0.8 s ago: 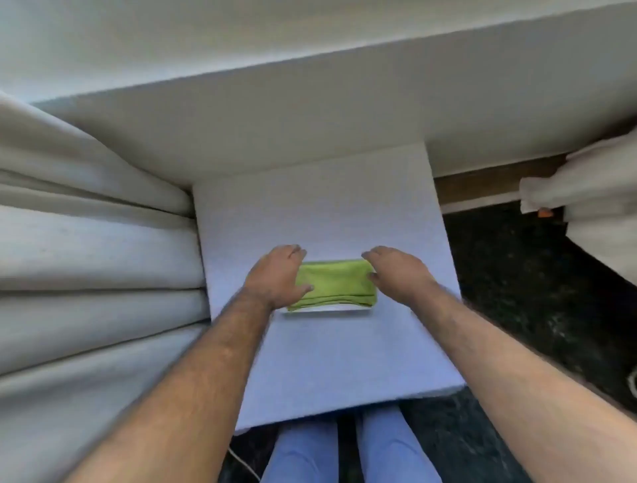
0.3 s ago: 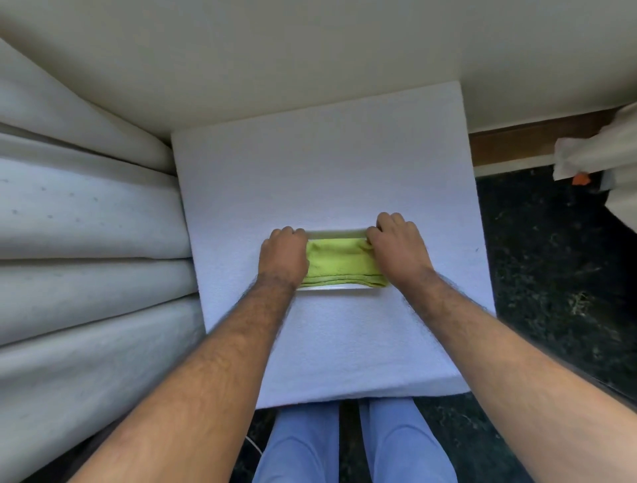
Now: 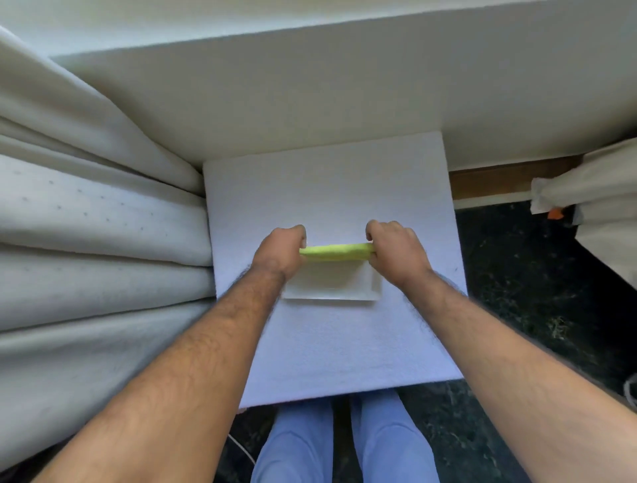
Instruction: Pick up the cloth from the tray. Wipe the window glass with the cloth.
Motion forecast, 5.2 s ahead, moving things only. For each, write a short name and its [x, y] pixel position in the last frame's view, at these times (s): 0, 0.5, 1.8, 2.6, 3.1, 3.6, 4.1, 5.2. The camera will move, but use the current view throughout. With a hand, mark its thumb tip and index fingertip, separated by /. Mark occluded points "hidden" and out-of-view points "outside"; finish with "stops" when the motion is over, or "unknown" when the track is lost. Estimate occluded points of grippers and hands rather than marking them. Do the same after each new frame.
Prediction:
folded green cloth: [336, 252] outside hidden hidden hidden hidden hidden hidden
left hand: [293, 254]/[300, 249] outside unknown
right hand: [383, 249]/[374, 241] outside unknown

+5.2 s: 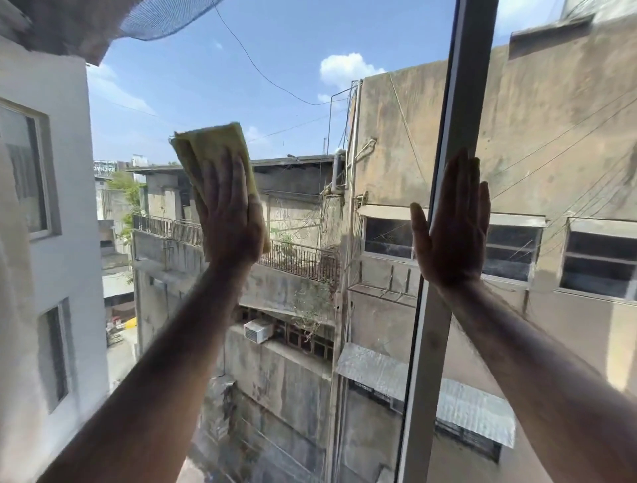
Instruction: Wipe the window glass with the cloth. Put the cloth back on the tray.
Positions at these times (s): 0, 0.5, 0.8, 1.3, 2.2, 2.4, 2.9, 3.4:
folded green cloth: [219, 187] [234, 242] [285, 142] [308, 212] [315, 251] [297, 276] outside outside
left hand: [251, 197]/[232, 158] [257, 263]/[248, 218] [318, 165]/[299, 115] [313, 206]/[323, 182] [298, 229]/[282, 213] [264, 261]/[245, 254] outside outside
right hand: [421, 201]/[462, 160] [423, 202]/[463, 160] [427, 206]/[462, 162] [424, 206]/[461, 162] [327, 287]/[344, 243] [330, 313]/[338, 305] outside outside

